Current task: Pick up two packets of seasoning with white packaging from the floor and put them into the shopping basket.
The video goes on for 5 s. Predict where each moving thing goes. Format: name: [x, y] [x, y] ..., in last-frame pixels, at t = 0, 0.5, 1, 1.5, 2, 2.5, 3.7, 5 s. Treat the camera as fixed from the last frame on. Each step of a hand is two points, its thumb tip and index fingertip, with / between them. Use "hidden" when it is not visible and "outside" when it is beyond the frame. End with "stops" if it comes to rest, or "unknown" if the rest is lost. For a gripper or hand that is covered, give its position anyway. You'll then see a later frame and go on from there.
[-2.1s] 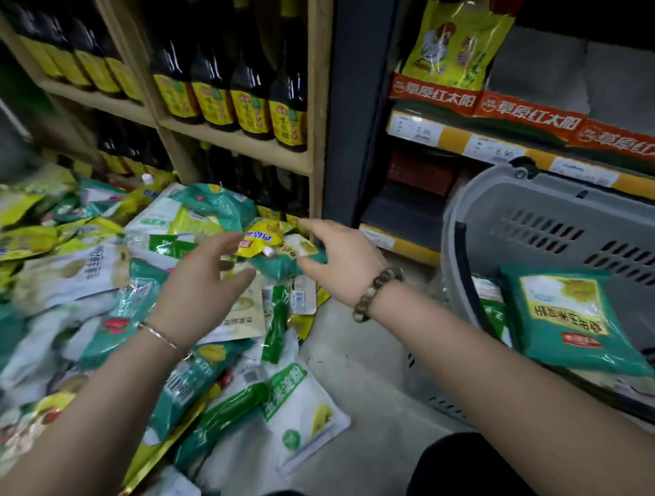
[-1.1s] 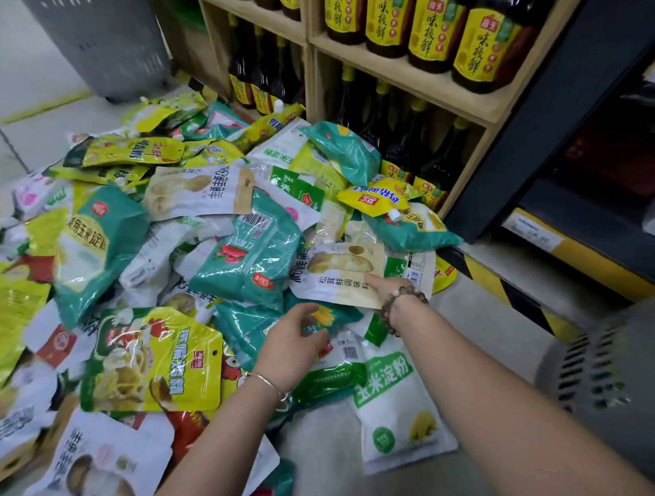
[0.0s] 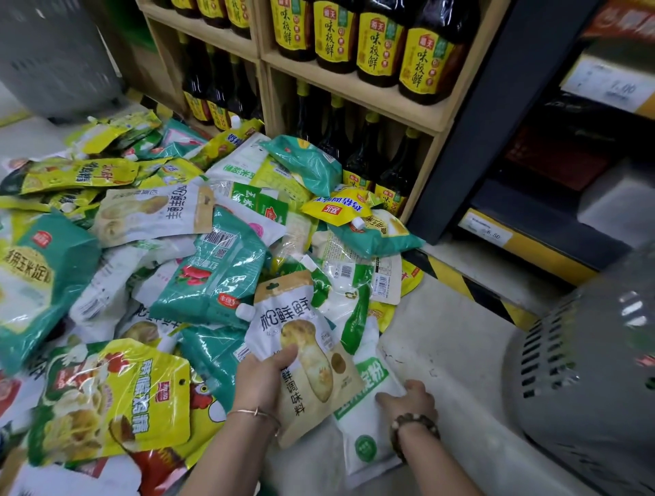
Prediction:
white and beige mushroom seasoning pouch: [302, 353] [300, 359] [311, 356] [335, 295] [571, 146] outside outside outside
white corn starch packet with green label: [368, 409] [364, 408] [400, 377] [460, 326] outside outside outside outside
left hand: [298, 350]/[293, 342] [297, 354]/[292, 345] [304, 353]/[300, 338] [327, 289]/[326, 274] [523, 141]/[520, 122] outside outside outside
right hand: [377, 394]/[405, 383] [359, 401]/[380, 402] [399, 382]/[408, 379] [455, 325]/[465, 322] outside outside outside outside

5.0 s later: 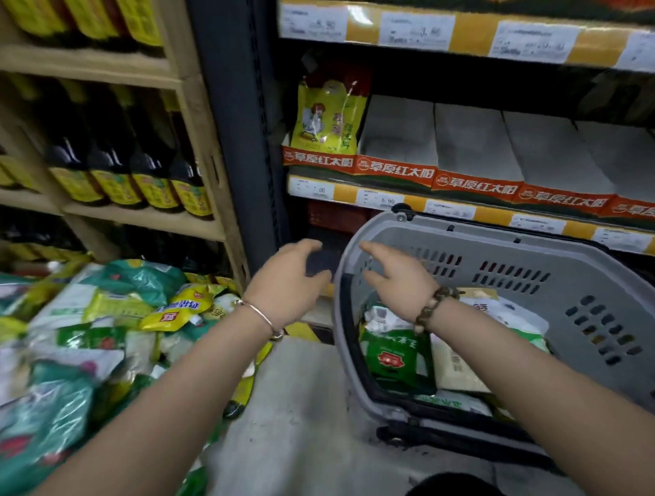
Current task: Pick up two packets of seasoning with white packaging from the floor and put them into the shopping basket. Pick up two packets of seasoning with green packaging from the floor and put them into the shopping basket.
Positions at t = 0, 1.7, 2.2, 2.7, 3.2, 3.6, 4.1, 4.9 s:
teal corn starch packet: hidden [102, 471] [131, 482] outside outside outside outside [86, 396]
teal starch packet with red picture: [46, 419] [46, 419] [46, 419] [46, 419] [29, 483] [31, 492] [103, 389] [226, 307]
left hand: [328, 269]/[319, 239] [95, 484]/[88, 460] [113, 477]/[117, 470] outside/[110, 492] outside outside [116, 485]/[114, 479] [108, 363]/[103, 362]
right hand: [363, 266]/[355, 233] [136, 435]/[167, 432] [175, 434]/[173, 427] [161, 416]/[146, 453] [41, 479]/[38, 436] [53, 479]/[71, 450] [108, 371]/[130, 373] [228, 278]/[248, 286]

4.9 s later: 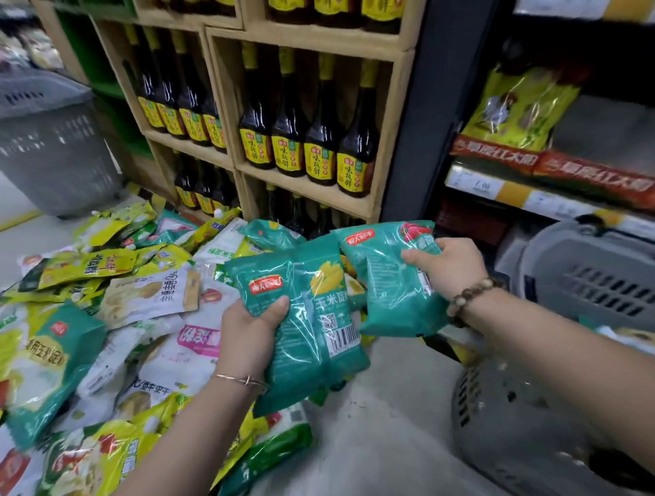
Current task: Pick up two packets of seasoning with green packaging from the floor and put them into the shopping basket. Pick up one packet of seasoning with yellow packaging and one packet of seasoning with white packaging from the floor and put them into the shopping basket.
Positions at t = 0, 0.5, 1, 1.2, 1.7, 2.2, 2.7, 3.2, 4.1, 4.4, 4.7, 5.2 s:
teal corn starch packet: [304, 319] [509, 246] [605, 312] [569, 328] [543, 347] [552, 349] [525, 351] [526, 348] [573, 362] hidden hidden hidden
teal starch packet with red picture: [394, 278] outside outside outside outside outside [646, 363] [639, 363] outside hidden hidden hidden
left hand: [287, 300]/[287, 297] [481, 222]/[495, 220] [605, 281]/[591, 284] [560, 293]/[548, 293] [531, 321]/[522, 319] [556, 345]/[563, 312] [548, 364]/[531, 335] [542, 369]/[536, 333] [470, 257]/[466, 210] [309, 288]/[306, 251] [197, 361]/[191, 326] [157, 434]/[151, 406]
right hand: [398, 251]/[412, 263] [653, 197]/outside outside outside outside [626, 330]/[617, 302] [591, 354]/[590, 319] [585, 350]/[583, 318] [511, 270]/[500, 243] [357, 278]/[350, 260] [256, 336]/[249, 311] [233, 395]/[242, 370]

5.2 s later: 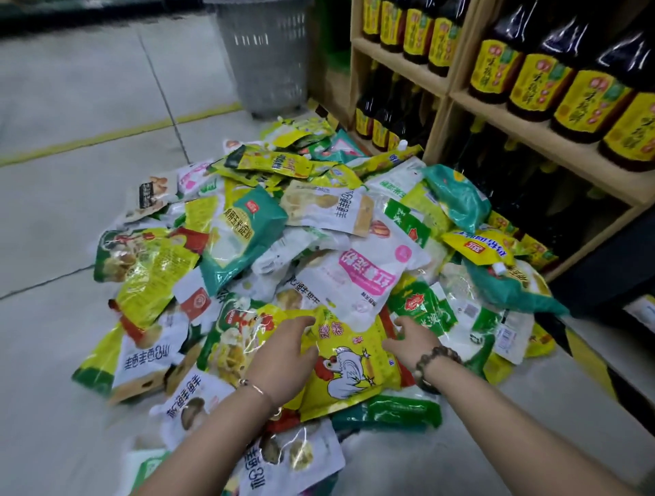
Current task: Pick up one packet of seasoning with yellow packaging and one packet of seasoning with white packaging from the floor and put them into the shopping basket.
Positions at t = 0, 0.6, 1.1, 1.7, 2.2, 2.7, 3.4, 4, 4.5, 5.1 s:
yellow and red chicken seasoning packet: [343, 366] [341, 373] [357, 394] [370, 377] [336, 363] [330, 344] [350, 327] [496, 279] outside outside
white and pink starch packet: [363, 271] [363, 271] [363, 271] [363, 271] [363, 271] [418, 299] [465, 324] outside hidden hidden
left hand: [317, 339]/[315, 310] [322, 357]/[325, 337] [328, 367]/[333, 346] [364, 356]/[369, 359] [343, 348]/[308, 344] [335, 328]/[304, 326] [354, 322]/[337, 311] [493, 266]/[504, 267] unknown
right hand: [381, 338]/[392, 316] [356, 351]/[402, 344] [384, 381]/[402, 381] [400, 390]/[409, 393] [456, 310]/[464, 321] [412, 288]/[444, 295] [468, 312]/[470, 298] outside unknown

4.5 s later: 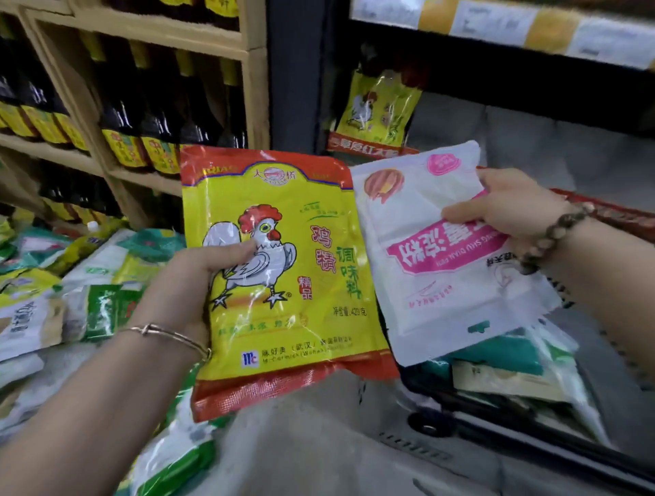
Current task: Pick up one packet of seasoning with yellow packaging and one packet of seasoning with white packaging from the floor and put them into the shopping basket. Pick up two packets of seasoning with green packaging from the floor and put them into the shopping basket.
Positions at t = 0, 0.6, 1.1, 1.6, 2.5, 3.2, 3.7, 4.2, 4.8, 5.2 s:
yellow and red chicken seasoning packet: [311, 332] [516, 313] [501, 338] [511, 365] [508, 373] [508, 352] stops
white and pink starch packet: [450, 251] outside [618, 374] [630, 408] [593, 415] [600, 414] stops
green and white corn starch packet: [185, 399] [185, 399] [185, 399] [185, 399] [185, 399] [185, 399] [185, 399] [185, 399] [193, 388] [201, 421]
right hand: [437, 214]/[440, 201] [638, 323]/[635, 317] [592, 357]/[599, 347] [602, 395]/[614, 399] [530, 436]/[552, 364] [533, 338]/[539, 298] [295, 301]/[300, 247] [171, 395]/[183, 355] [193, 381]/[218, 364] [200, 410]/[210, 410]

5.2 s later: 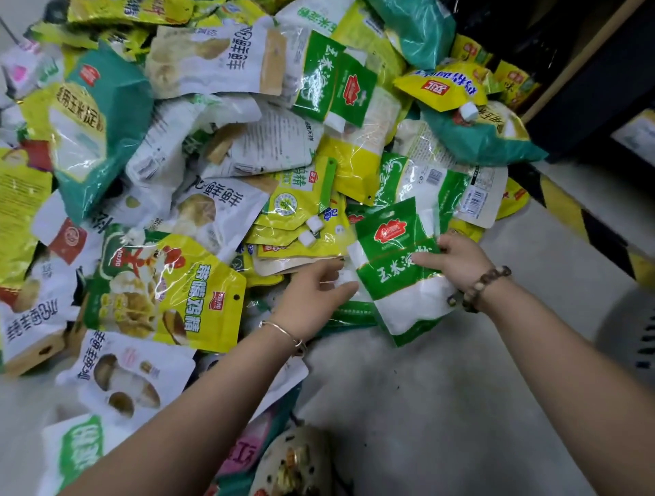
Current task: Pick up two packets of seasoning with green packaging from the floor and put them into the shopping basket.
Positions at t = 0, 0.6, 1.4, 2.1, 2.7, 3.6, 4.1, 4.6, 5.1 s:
green and white corn starch packet: [402, 269] [342, 292] [302, 295] [335, 267] [424, 159] hidden outside outside outside
green and white corn starch packet: [353, 302] [359, 282] [366, 260] [450, 242] [629, 159] hidden outside outside outside
left hand: [354, 283]/[347, 264] [328, 286]/[330, 275] [287, 289]/[286, 277] [318, 273]/[322, 255] [397, 176]/[409, 156] unknown
right hand: [406, 256]/[415, 261] [355, 280]/[349, 271] [345, 255]/[391, 257] [452, 254]/[456, 242] [653, 136]/outside unknown

